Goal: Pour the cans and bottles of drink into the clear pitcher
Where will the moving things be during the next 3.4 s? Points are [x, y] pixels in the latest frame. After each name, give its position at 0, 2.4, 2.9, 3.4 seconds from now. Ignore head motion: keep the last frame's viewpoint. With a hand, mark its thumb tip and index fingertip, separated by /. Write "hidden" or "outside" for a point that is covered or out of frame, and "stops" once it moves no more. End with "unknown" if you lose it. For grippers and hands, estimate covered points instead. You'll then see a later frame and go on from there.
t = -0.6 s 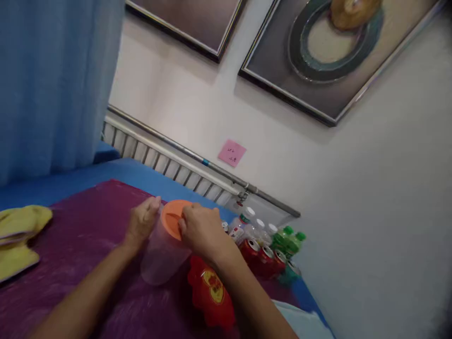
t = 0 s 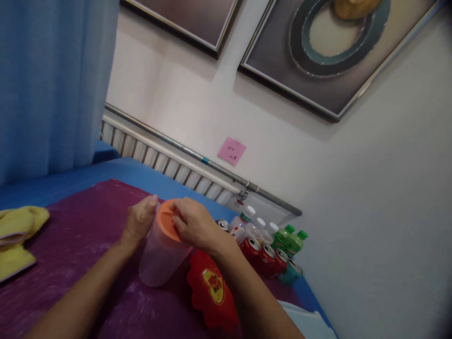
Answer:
clear plastic pitcher: [162, 250] hidden [171, 233] [172, 238]
orange pitcher lid: [171, 221] [306, 325] stops
right hand: [178, 217]/[172, 220] outside outside/[280, 332] outside

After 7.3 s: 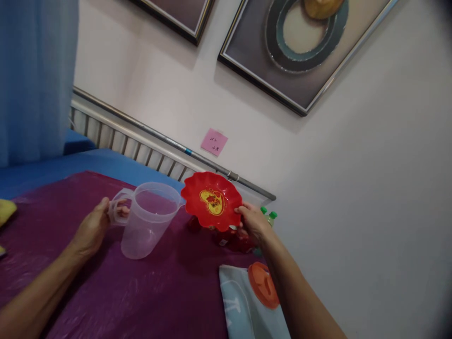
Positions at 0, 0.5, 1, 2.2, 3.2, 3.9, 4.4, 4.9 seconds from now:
clear plastic pitcher: [148, 221] [143, 223] [145, 223] [148, 223] [151, 219] [148, 217] [158, 222] [170, 229]
red scalloped bowl: [212, 201] [182, 171] [168, 173] [167, 181] [211, 235] [198, 263] [201, 267] [201, 267]
red cola can with dark top: [194, 224] [194, 224] [194, 224] [194, 224] [194, 224] [194, 224] [194, 224] [197, 215]
left hand: [110, 195]/[125, 203] [108, 197]/[125, 203] [111, 198]/[127, 203] [116, 198]/[125, 207] [123, 202]/[128, 203] [123, 200]/[123, 205] unknown
right hand: [235, 210]/[234, 207] [207, 181]/[207, 182] [200, 190]/[195, 179] [203, 197]/[199, 184] [222, 254]/[226, 255] [219, 275]/[220, 275] [222, 234]/[220, 230] [200, 217]/[208, 205]

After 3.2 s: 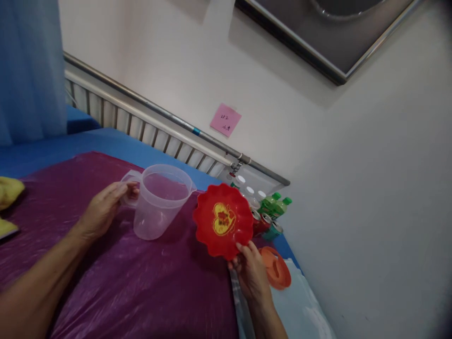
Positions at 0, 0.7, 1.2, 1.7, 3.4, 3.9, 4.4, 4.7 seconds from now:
clear plastic pitcher: [160, 202] [157, 200] [177, 208] [202, 218] stops
red scalloped bowl: [223, 221] [208, 246] [211, 250] stops
red cola can with dark top: [207, 202] [207, 202] [207, 202] [208, 199] hidden [146, 189] stops
right hand: [235, 241]/[239, 241] [230, 259]/[231, 258] [235, 220]/[232, 215] [211, 201]/[219, 189] [264, 211]/[272, 185] [259, 207]/[262, 188] [259, 208]/[260, 192] [253, 208]/[252, 191]

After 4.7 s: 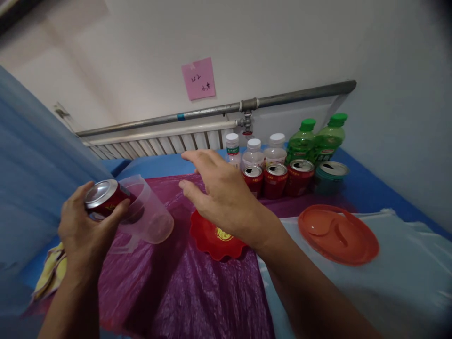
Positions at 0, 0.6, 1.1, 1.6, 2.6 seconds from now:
red cola can with dark top: [114, 202] [120, 201] [123, 202] [131, 203] [136, 197]
left hand: [127, 198]/[89, 182] [131, 197]/[95, 181] [130, 199]/[101, 181] [135, 206]/[121, 182] [141, 199]/[126, 177]
right hand: [188, 178]/[175, 159] [190, 178]/[177, 163] [190, 178]/[179, 165] [190, 177]/[179, 164] [191, 178]/[183, 168]

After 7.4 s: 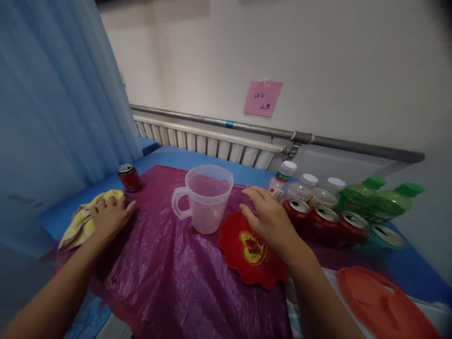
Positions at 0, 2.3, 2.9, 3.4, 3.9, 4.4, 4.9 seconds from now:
red can with yellow lettering: [295, 214] [264, 247] [177, 194] [196, 172] [205, 182] stops
left hand: [135, 202]/[126, 200] [204, 240]/[214, 234] [163, 186]/[175, 191] [199, 167]/[182, 147] [214, 181]/[201, 163] [217, 181]/[202, 164] [214, 181]/[202, 164]
right hand: [244, 203]/[237, 192] [256, 256]/[259, 206] [254, 240]/[268, 188] [268, 222]/[272, 188] [269, 218]/[269, 189] [263, 217]/[261, 191] [260, 217]/[258, 192]

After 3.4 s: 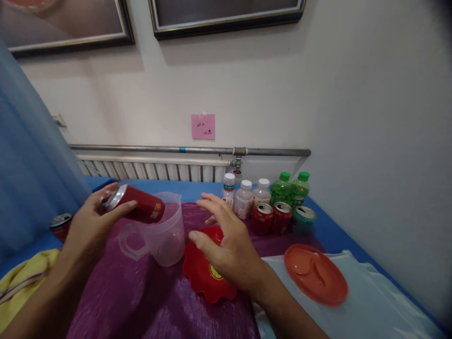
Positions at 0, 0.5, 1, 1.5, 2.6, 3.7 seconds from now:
red can with yellow lettering: [136, 204] [149, 211] [149, 213] [147, 213] [149, 212] [110, 218]
left hand: [136, 199]/[121, 183] [158, 208]/[146, 193] [160, 207]/[147, 194] [158, 208]/[146, 194] [158, 210]/[147, 192] [101, 229]/[100, 221]
right hand: [194, 232]/[192, 203] [197, 228]/[192, 204] [196, 228]/[191, 207] [195, 229]/[191, 208] [195, 229]/[188, 210] [193, 232]/[184, 216]

